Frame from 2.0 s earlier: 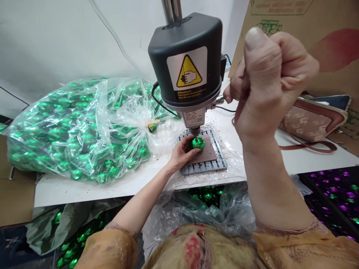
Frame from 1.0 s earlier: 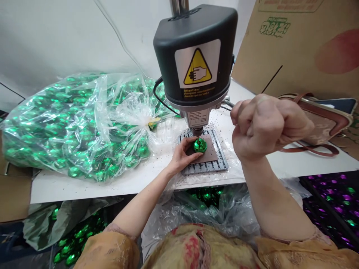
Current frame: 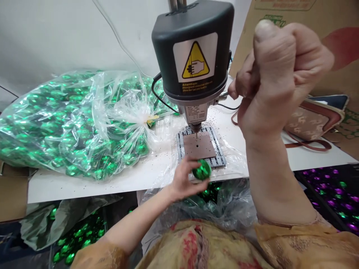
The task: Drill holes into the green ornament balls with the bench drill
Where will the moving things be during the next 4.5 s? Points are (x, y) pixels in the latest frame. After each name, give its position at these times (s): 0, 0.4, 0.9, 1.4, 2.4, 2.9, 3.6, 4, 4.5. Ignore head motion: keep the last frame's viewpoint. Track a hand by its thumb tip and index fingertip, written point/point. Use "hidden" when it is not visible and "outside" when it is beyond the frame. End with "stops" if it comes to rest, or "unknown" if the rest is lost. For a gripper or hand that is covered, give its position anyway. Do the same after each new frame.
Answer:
drill feed lever with red grip: (223, 96) (224, 95) (225, 93) (225, 94) (255, 81) (249, 82) (236, 82) (231, 85) (228, 92)
shiny green ornament ball: hidden hidden hidden (182, 135) outside hidden hidden hidden hidden
shiny green ornament ball: hidden hidden hidden hidden hidden hidden hidden (162, 111) (184, 141)
left hand: (207, 178)/(202, 164) (187, 172)/(193, 169) (162, 119)/(156, 119) (181, 137)/(178, 127) outside/(355, 223) unknown
right hand: (260, 20)/(263, 75) (267, 30)/(265, 82) (267, 35)/(260, 90) (268, 35)/(263, 88) (234, 56)/(232, 71) (230, 58)/(227, 76) (269, 45)/(257, 101) (265, 50)/(260, 104) (269, 48)/(257, 103)

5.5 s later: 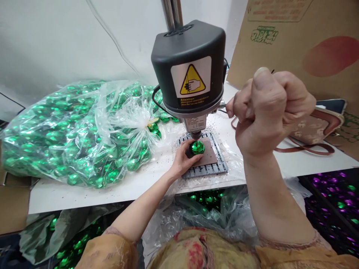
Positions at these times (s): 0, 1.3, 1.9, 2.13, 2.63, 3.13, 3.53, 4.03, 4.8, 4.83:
shiny green ornament ball: (197, 148) (199, 149) (196, 151) (214, 202) hidden hidden hidden hidden hidden hidden
shiny green ornament ball: hidden hidden hidden hidden hidden (168, 122) (183, 145) (195, 149) (199, 149) (199, 149)
left hand: (203, 155)/(196, 141) (204, 157)/(197, 142) (203, 158)/(193, 146) (216, 214)/(219, 199) (172, 122)/(174, 118) (169, 117)/(170, 115) (184, 150)/(179, 136) (201, 155)/(195, 141) (204, 157)/(196, 142) (204, 157)/(196, 142)
right hand: (258, 72)/(261, 118) (248, 116)/(257, 139) (255, 56)/(261, 106) (262, 39)/(262, 94) (254, 61)/(255, 103) (252, 65)/(254, 111) (257, 66)/(257, 112) (260, 69)/(251, 114) (247, 112)/(257, 139) (245, 115)/(258, 140)

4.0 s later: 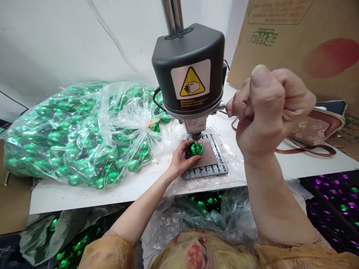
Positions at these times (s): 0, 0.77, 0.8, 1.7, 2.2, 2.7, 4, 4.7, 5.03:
shiny green ornament ball: (196, 149) (199, 149) (199, 150) (212, 195) hidden hidden hidden hidden hidden
shiny green ornament ball: hidden hidden hidden hidden hidden (167, 121) (199, 148) stops
left hand: (201, 156)/(195, 142) (204, 157)/(197, 143) (204, 157)/(197, 143) (220, 206)/(216, 189) unknown
right hand: (258, 71)/(250, 115) (246, 113)/(257, 140) (245, 116)/(258, 141) (253, 57)/(257, 106) (255, 61)/(251, 108) (256, 65)/(254, 114) (260, 74)/(260, 120) (263, 75)/(258, 119) (260, 80)/(262, 120)

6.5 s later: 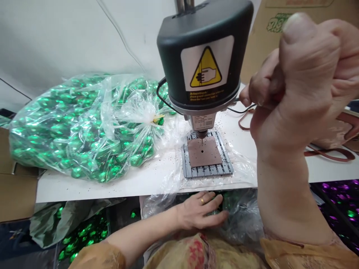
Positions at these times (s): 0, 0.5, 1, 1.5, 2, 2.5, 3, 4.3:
drill feed lever with red grip: (237, 99) (235, 96) (237, 97) (236, 102) (238, 105) (240, 103) (240, 104) (238, 110)
shiny green ornament ball: hidden hidden hidden (187, 144) (189, 150) (196, 147) (202, 148) (202, 148)

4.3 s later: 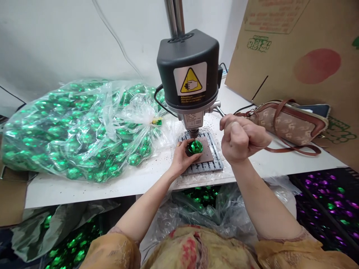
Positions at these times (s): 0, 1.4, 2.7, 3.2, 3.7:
drill feed lever with red grip: (219, 111) (216, 104) (218, 103) (218, 107) (218, 109)
shiny green ornament ball: hidden (166, 120) (195, 146) stops
left hand: (201, 153)/(194, 139) (167, 116)/(167, 115) (202, 150)/(195, 141) stops
right hand: (232, 123)/(241, 140) (243, 61)/(243, 101) (244, 63)/(247, 105) (246, 91)/(251, 124) (237, 114)/(250, 135)

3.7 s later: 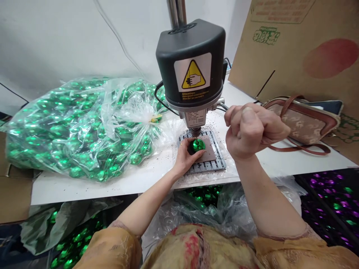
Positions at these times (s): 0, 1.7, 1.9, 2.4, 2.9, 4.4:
shiny green ornament ball: hidden (159, 117) (162, 118) (180, 147) (191, 145) (198, 146)
left hand: (204, 150)/(196, 140) (164, 116)/(163, 114) (159, 114)/(160, 111) (178, 138)/(184, 139) (196, 151)/(189, 139) (204, 152)/(195, 140)
right hand: (243, 113)/(256, 135) (253, 56)/(250, 101) (253, 60)/(251, 104) (253, 62)/(254, 105) (254, 66)/(257, 108) (242, 116)/(251, 136)

